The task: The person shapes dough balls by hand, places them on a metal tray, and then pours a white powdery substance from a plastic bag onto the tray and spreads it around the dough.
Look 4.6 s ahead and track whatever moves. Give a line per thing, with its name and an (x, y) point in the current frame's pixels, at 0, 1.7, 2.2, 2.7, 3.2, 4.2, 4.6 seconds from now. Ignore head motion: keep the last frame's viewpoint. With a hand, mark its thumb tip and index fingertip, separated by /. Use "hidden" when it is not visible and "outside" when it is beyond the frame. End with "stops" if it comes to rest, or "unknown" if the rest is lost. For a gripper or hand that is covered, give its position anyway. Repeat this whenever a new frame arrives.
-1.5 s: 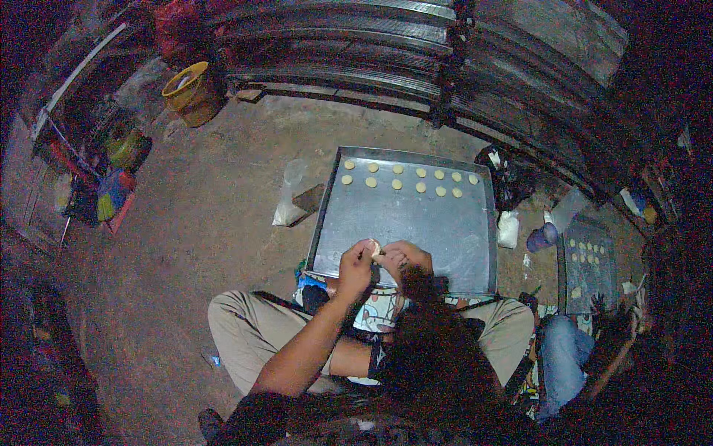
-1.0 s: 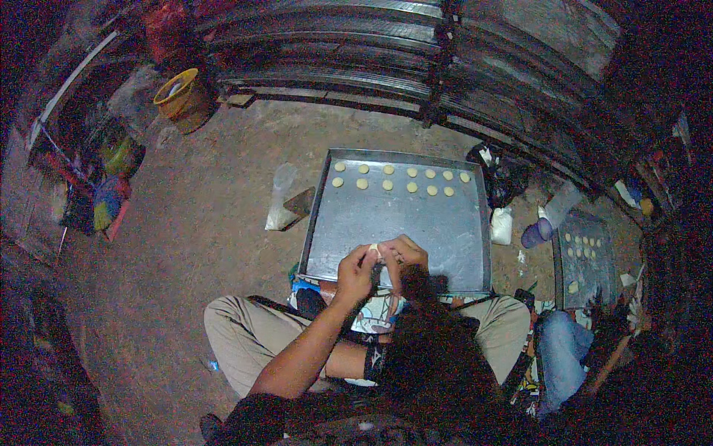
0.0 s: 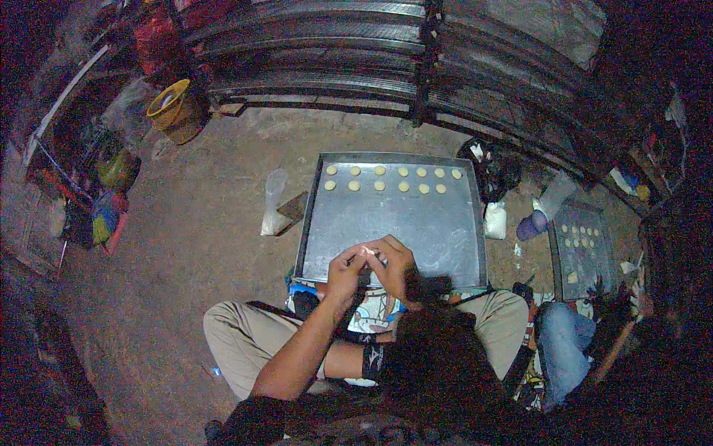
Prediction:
right hand: (368, 257)/(369, 247) (374, 258)/(376, 228) (372, 256)/(373, 243) (376, 248)/(376, 248) (362, 268)/(365, 245) (369, 254)/(367, 254) (370, 253)/(373, 245)

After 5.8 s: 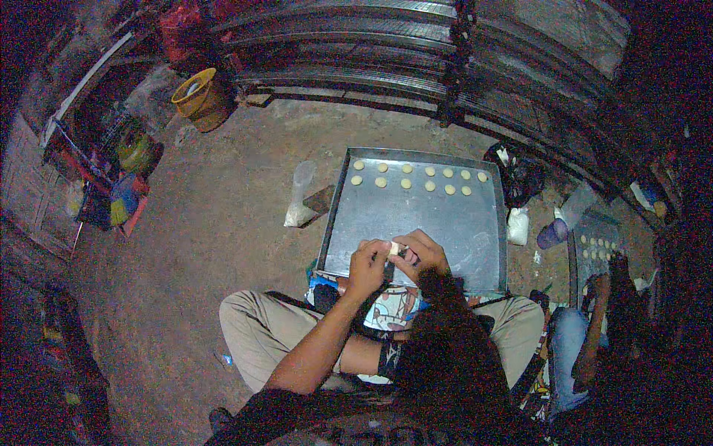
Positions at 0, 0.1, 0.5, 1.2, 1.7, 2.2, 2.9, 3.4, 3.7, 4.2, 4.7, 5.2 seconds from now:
left hand: (387, 247)/(390, 246) (387, 246)/(394, 251) (401, 254)/(405, 263) (387, 245)/(399, 255) (391, 245)/(398, 245) (384, 240)/(392, 243) (389, 242)/(398, 237) (385, 239)/(389, 238) (396, 248)/(399, 237) (381, 241)/(388, 240) (398, 249)/(406, 241) (379, 239)/(389, 242)
right hand: (394, 262)/(396, 242) (395, 260)/(397, 243) (404, 247)/(405, 245) (394, 260)/(395, 243) (397, 251)/(402, 241) (398, 245)/(405, 231) (397, 247)/(397, 243) (394, 252)/(394, 250) (399, 245)/(399, 244) (396, 249)/(387, 249) (401, 244)/(396, 253) (388, 253)/(382, 256)

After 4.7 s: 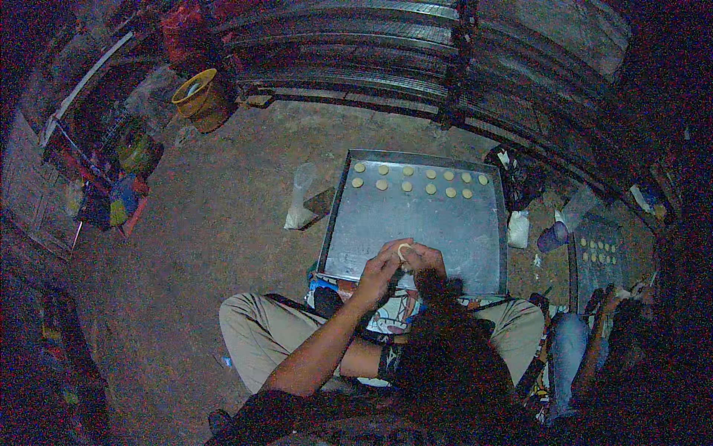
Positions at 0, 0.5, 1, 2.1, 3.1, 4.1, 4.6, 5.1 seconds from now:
small pale dough piece: (402, 252) (384, 250) (399, 248) (388, 254) (390, 253) (387, 251) (399, 253) (397, 248)
left hand: (399, 255)/(406, 247) (379, 246)/(390, 248) (396, 253)/(399, 247) (381, 243)/(396, 248) (386, 244)/(397, 244) (381, 246)/(391, 251) (395, 253)/(404, 251) (393, 249)/(395, 242)
right hand: (401, 251)/(396, 260) (389, 260)/(382, 262) (399, 254)/(393, 258) (393, 250)/(382, 256) (392, 257)/(386, 266) (391, 265)/(396, 256) (399, 261)/(402, 247) (405, 248)/(406, 245)

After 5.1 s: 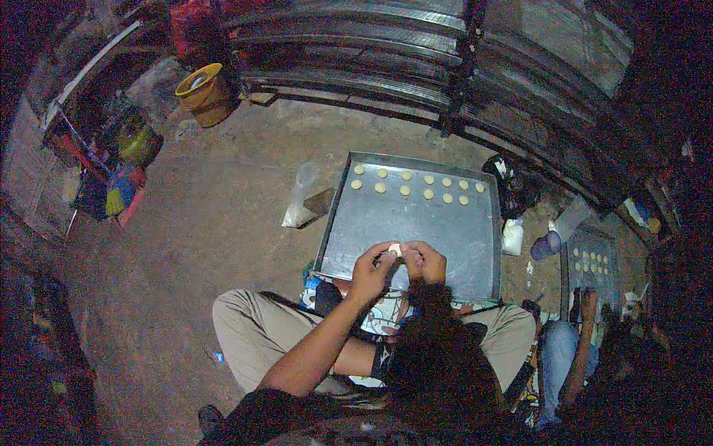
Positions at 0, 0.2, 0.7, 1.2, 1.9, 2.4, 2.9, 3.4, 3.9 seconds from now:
small pale dough piece: (394, 250) (390, 249) (397, 253) (390, 251) (399, 260) (393, 248) (388, 253) (393, 267) (397, 250)
left hand: (391, 250)/(393, 244) (385, 248)/(389, 246) (386, 249)/(393, 253) (384, 247)/(387, 250) (392, 254)/(398, 250) (386, 245)/(392, 247) (383, 246)/(383, 257) (382, 250)/(397, 261) (389, 252)/(398, 251)
right hand: (402, 250)/(403, 248) (395, 256)/(396, 246) (392, 258)/(398, 253) (397, 251)/(389, 255) (404, 246)/(393, 256) (395, 254)/(398, 252) (396, 256)/(394, 251) (386, 277)/(388, 258) (393, 260)/(397, 246)

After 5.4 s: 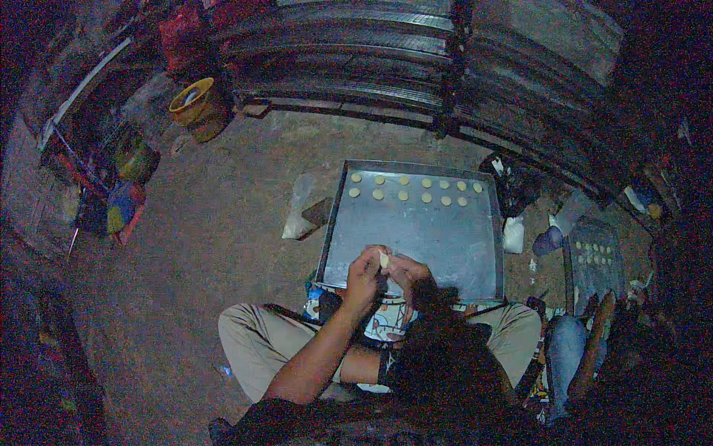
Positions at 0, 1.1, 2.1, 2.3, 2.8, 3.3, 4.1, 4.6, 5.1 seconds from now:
small pale dough piece: (383, 260) (402, 257) (381, 254) (381, 259) (393, 254) stops
left hand: (381, 254)/(391, 257) (403, 265)/(407, 252) (382, 254)/(393, 259) (373, 254)/(388, 261) (390, 255)/(392, 250) stops
right hand: (390, 267)/(386, 266) (400, 259)/(395, 261) (391, 261)/(392, 263) (385, 270)/(390, 249) (395, 265)/(399, 251) (392, 264)/(394, 249) (395, 262)/(398, 255) stops

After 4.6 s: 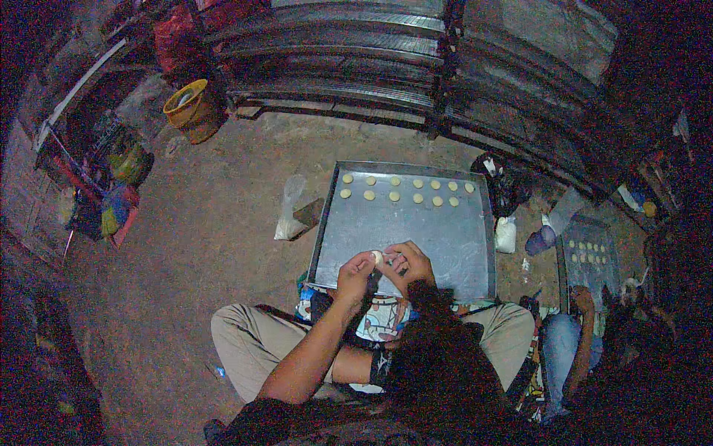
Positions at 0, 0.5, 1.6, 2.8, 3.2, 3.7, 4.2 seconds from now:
small pale dough piece: (378, 258) (382, 256) (385, 255) (390, 262) (395, 264) (381, 258) (389, 262)
left hand: (374, 257)/(380, 255) (376, 257)/(381, 255) (383, 260)/(386, 256) (384, 265)/(388, 266) (385, 259)/(391, 270) (374, 259)/(378, 258) (383, 259)/(391, 269)

